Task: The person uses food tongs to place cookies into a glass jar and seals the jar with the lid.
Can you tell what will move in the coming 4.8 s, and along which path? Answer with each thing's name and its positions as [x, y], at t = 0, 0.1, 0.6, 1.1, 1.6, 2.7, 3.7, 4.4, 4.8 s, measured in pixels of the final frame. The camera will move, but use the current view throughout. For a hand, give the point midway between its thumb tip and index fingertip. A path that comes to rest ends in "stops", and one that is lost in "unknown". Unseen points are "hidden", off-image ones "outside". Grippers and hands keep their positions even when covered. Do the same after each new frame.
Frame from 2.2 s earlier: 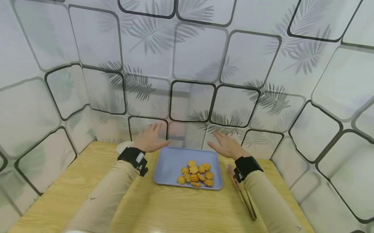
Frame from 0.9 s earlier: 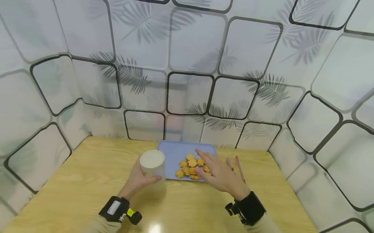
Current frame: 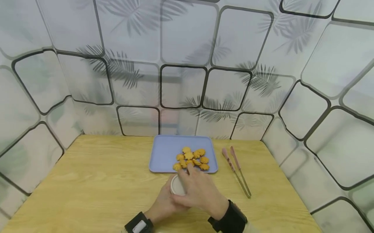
clear glass jar: [178, 196] [178, 197] [179, 196] [178, 194] [178, 193] [183, 183] stops
round white jar lid: [181, 185] [181, 185] [179, 183] [180, 181] [179, 181] [210, 185] stops
pink-tipped food tongs: [237, 171] [237, 171] [237, 171] [237, 171] [237, 171] [237, 171] [225, 162] [222, 170] [221, 169]
right hand: [175, 184] [174, 184] [172, 186] [175, 182] [174, 181] [205, 187] [231, 168] [229, 174] [229, 174]

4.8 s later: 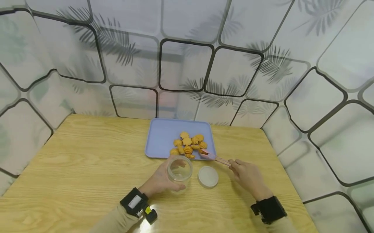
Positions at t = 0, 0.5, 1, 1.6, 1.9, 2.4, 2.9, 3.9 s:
pink-tipped food tongs: [223, 162] [215, 168] [208, 173] [216, 161] [215, 165] [206, 162] [212, 161] [206, 171]
small golden cookie: [203, 153] [186, 154] [178, 163] hidden hidden hidden hidden hidden
small golden cookie: [190, 156] [190, 156] [190, 156] [190, 156] [190, 156] [188, 155] [192, 152] [179, 161]
right hand: [229, 165] [221, 178] [216, 183] [222, 170] [220, 169] [213, 165] [217, 165] [213, 178]

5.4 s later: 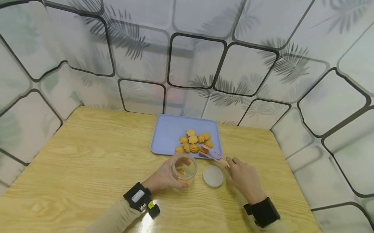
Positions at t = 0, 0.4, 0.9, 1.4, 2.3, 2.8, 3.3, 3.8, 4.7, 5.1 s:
pink-tipped food tongs: [221, 160] [221, 157] [214, 171] [212, 173] [214, 161] [210, 158] [216, 157] [212, 174] [209, 177] [212, 162]
small golden cookie: [205, 150] [205, 148] [188, 156] [185, 159] hidden hidden hidden hidden hidden hidden
small golden cookie: [194, 148] [194, 148] [194, 148] [194, 148] [194, 148] [194, 148] [196, 145] [186, 158] [183, 163] hidden
right hand: [227, 163] [227, 164] [219, 179] [219, 182] [218, 166] [214, 166] [220, 163] [217, 181] [215, 184] [216, 168]

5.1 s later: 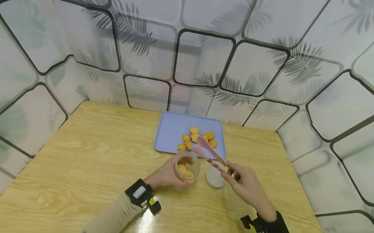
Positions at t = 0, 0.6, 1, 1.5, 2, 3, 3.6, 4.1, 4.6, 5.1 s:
pink-tipped food tongs: [217, 162] [206, 158] [212, 156] [220, 158] [219, 173] [218, 173] [227, 156] [226, 155] [227, 158] [221, 170]
small golden cookie: [189, 146] [189, 146] [194, 142] [200, 140] [192, 154] hidden hidden hidden hidden hidden
small golden cookie: [213, 144] [213, 144] [213, 144] [213, 144] [213, 144] [213, 144] [213, 144] [214, 143] [215, 145] [198, 150]
left hand: [191, 170] [191, 170] [191, 170] [191, 167] [193, 161] [195, 161] [196, 167] stops
right hand: [221, 169] [210, 163] [214, 163] [224, 165] [225, 179] [227, 180] [232, 166] [229, 163] [232, 167] [227, 176]

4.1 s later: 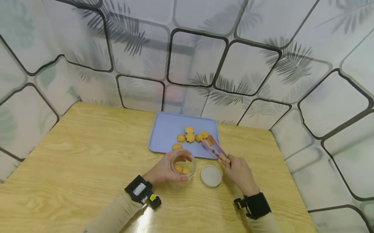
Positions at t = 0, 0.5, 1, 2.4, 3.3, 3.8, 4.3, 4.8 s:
pink-tipped food tongs: [220, 154] [221, 157] [215, 169] [207, 180] [215, 163] [220, 153] [221, 151] [217, 148]
small golden cookie: [209, 142] [210, 145] [192, 150] [182, 163] [177, 165] hidden hidden hidden
right hand: [224, 162] [227, 166] [221, 175] [213, 186] [220, 170] [225, 155] [223, 152] [218, 148]

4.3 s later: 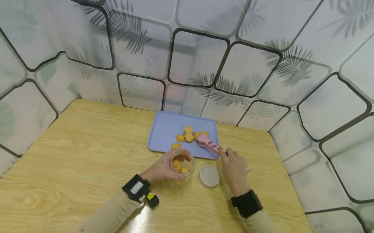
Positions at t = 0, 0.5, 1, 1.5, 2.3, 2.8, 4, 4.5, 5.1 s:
pink-tipped food tongs: [220, 151] [216, 149] [218, 152] [221, 158] [214, 177] [215, 173] [207, 150] [210, 154] [212, 174]
small golden cookie: [197, 137] [198, 137] [199, 135] [199, 137] [185, 156] [184, 160] hidden hidden hidden
small golden cookie: [189, 137] [189, 137] [189, 137] [189, 137] [189, 137] [189, 137] [190, 135] [189, 135] [182, 154]
right hand: [222, 152] [217, 148] [220, 154] [224, 164] [220, 184] [222, 181] [211, 152] [214, 159] [218, 180]

